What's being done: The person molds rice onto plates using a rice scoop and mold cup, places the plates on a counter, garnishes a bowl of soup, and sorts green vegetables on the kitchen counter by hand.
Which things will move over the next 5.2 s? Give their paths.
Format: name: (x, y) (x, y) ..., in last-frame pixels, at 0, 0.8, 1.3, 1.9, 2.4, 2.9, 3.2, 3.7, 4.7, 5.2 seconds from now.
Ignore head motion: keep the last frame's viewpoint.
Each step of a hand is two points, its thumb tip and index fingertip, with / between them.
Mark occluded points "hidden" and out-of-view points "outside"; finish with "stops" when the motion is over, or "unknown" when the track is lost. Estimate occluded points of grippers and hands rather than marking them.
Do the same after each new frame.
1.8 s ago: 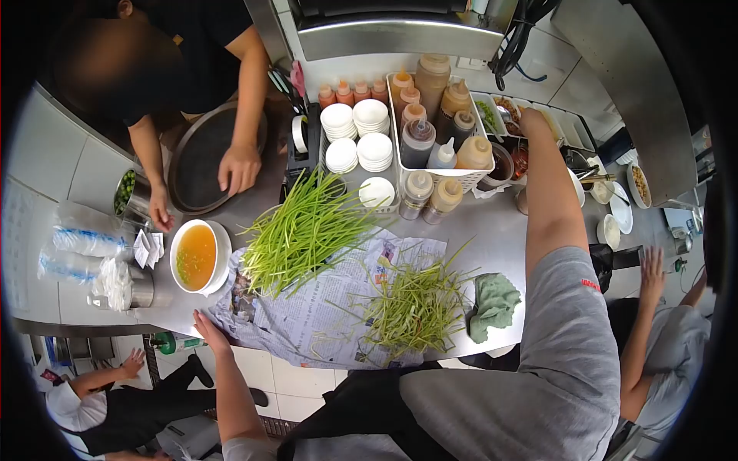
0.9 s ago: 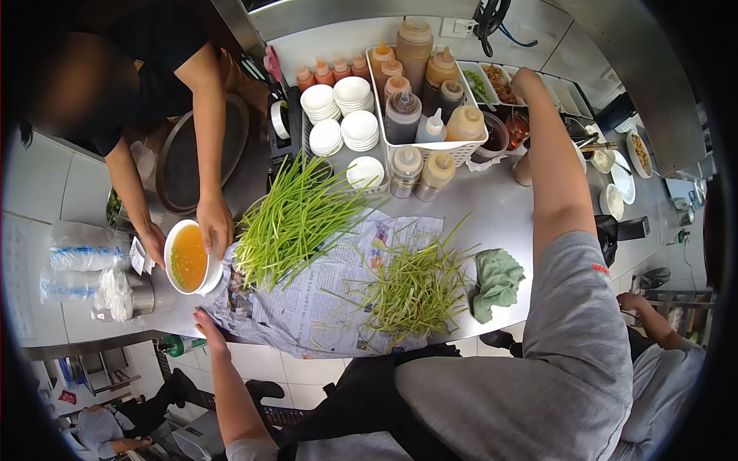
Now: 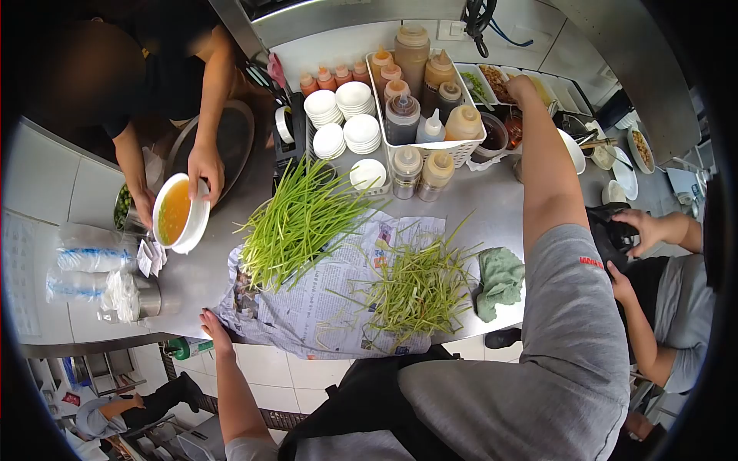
metal spoon: (504, 78) (521, 97) (336, 183) (244, 178) (195, 178) (518, 122) (513, 77) hidden hidden hidden
light green cloth: (498, 280) (498, 280) (498, 280) (498, 280) (498, 280) (498, 280) (498, 280) (498, 280) (489, 329) (495, 386)
right hand: (506, 85)/(509, 86) (528, 101)/(531, 106) (359, 194)/(359, 190) (194, 148)/(195, 135) (230, 211)/(213, 182) (516, 160)/(523, 137) (518, 92)/(518, 89) (514, 83)/(508, 74) (496, 336)/(501, 329) (505, 364)/(503, 352)

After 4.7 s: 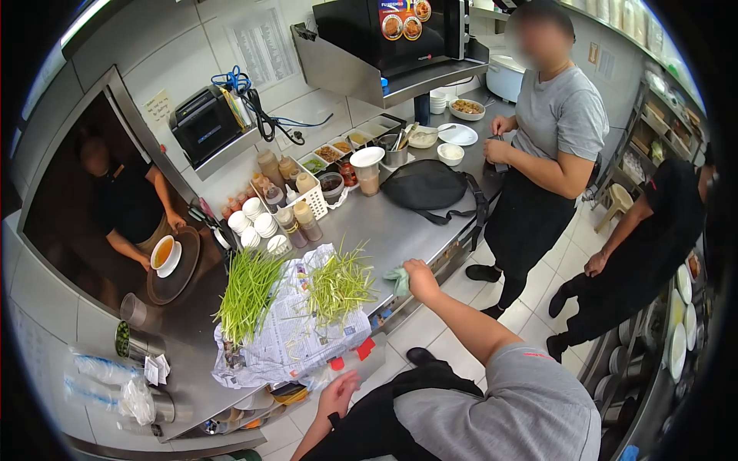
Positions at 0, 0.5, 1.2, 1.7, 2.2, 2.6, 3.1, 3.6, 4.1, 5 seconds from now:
light green cloth: (399, 280) (417, 297) (405, 248) (451, 238) (464, 269) (463, 238) (410, 234) (398, 234) stops
left hand: (353, 385)/(352, 372) (389, 274)/(401, 265) (404, 234)/(399, 232) (438, 291)/(422, 273) (394, 384)/(380, 382) (394, 392)/(380, 393) (398, 432)/(382, 434) outside (260, 416)/(251, 410) (231, 276)/(231, 273)
right hand: (405, 279)/(403, 272) (393, 269)/(377, 259) (430, 254)/(414, 249) (443, 230)/(438, 232) (465, 258)/(456, 262) (454, 222)/(447, 229) (418, 263)/(411, 240) (369, 292)/(358, 276) (303, 329)/(297, 323) (330, 346)/(331, 345)

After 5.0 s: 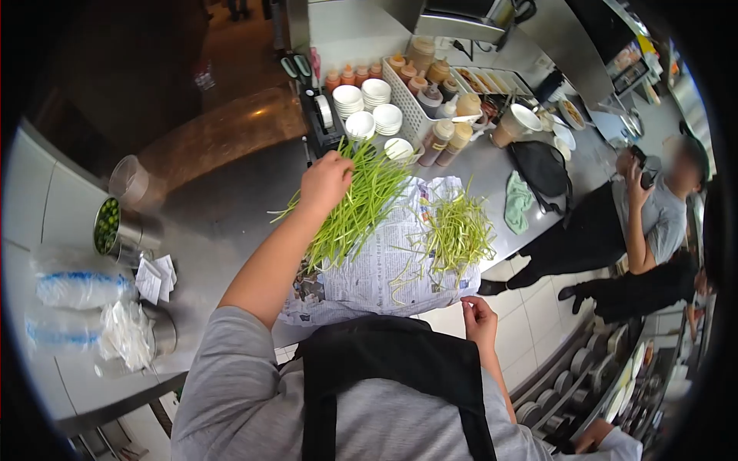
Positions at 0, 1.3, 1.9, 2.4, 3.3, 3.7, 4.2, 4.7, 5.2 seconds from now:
left hand: (350, 175)/(351, 170) (343, 168)/(341, 169) (367, 187)/(368, 188) (345, 180)/(349, 175) (350, 187)/(352, 184) (352, 186)/(352, 183) (360, 184)/(355, 184) (480, 229)/(482, 222) (555, 337)/(561, 335)
right hand: (463, 303)/(462, 302) (457, 301)/(457, 297) (459, 306)/(460, 302) (458, 313)/(458, 308) (495, 335)/(483, 321) (448, 370)/(451, 368) (440, 388)/(443, 386) (505, 349)/(502, 348) (550, 357)/(543, 361)

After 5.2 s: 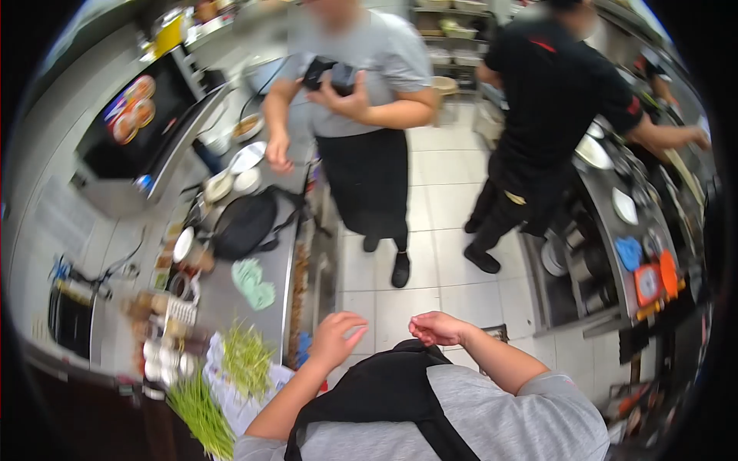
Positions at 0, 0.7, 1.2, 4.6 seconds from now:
left hand: (364, 332)/(365, 323) (392, 343)/(397, 340) (368, 348)/(368, 343) (228, 351)/(228, 345)
right hand: (415, 319)/(411, 332) (481, 430)/(480, 426) (536, 444)/(551, 438) unknown

